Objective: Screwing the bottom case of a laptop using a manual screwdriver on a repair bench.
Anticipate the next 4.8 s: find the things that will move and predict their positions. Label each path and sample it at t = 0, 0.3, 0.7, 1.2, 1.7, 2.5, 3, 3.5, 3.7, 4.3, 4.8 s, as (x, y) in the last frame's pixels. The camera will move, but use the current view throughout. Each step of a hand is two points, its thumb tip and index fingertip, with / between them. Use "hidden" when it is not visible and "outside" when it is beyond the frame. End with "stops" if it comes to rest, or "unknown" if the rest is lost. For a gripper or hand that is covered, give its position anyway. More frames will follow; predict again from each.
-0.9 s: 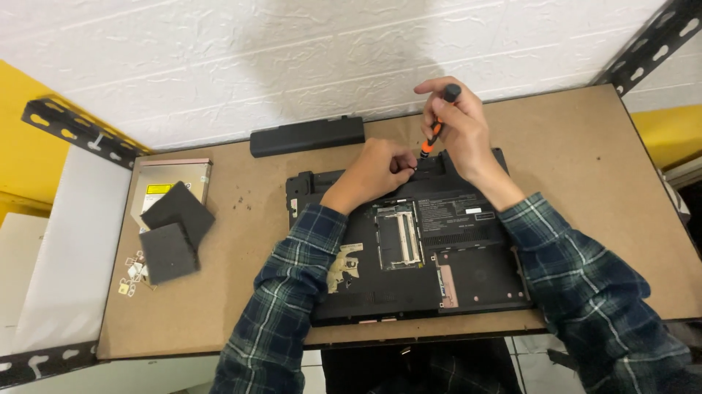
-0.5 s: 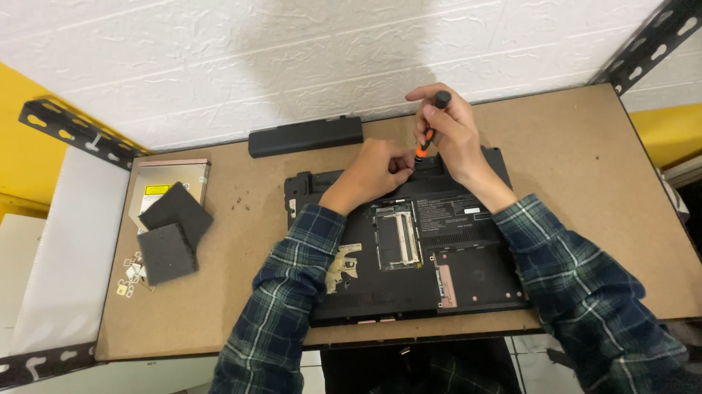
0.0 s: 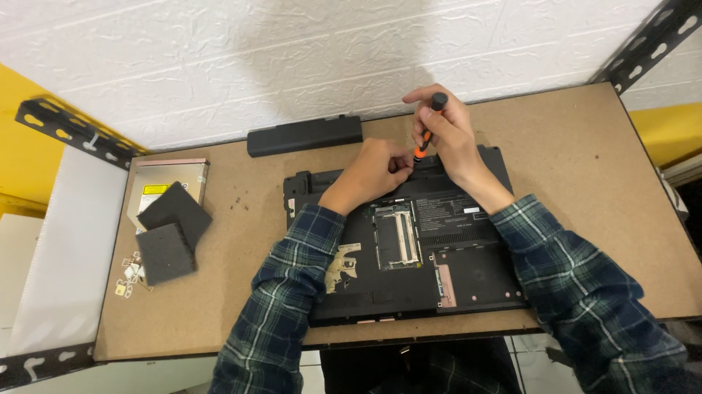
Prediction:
orange and black screwdriver: (428, 134) (430, 134) (430, 134) (427, 136) (421, 134) (410, 132) stops
left hand: (411, 174)/(412, 168) (412, 175)/(415, 168) (412, 172)/(415, 167) (410, 173)/(413, 167) (434, 174)/(417, 156) (426, 156)/(419, 148) (427, 151)/(416, 144) (423, 148)/(419, 144) (425, 153)/(412, 143) (420, 148)/(419, 140) (440, 159)/(428, 134)
right hand: (423, 108)/(404, 96) (425, 109)/(407, 96) (426, 108)/(408, 96) (421, 111)/(404, 99) (408, 119)/(397, 111) (399, 131)/(396, 123) (398, 128)/(389, 105) (405, 121)/(393, 116) (398, 140)/(403, 113) (405, 120)/(392, 112) (397, 131)/(391, 120)

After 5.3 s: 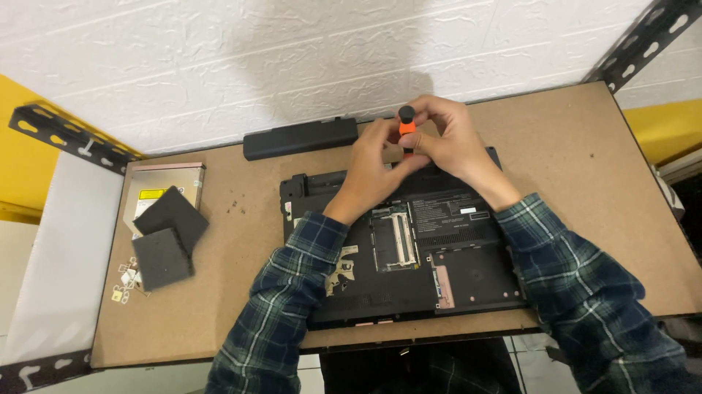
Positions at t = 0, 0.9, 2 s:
left hand: (431, 160)/(411, 135) (419, 155)/(409, 145) (416, 153)/(415, 147)
right hand: (391, 141)/(395, 117) (388, 145)/(395, 115) (392, 132)/(381, 130)

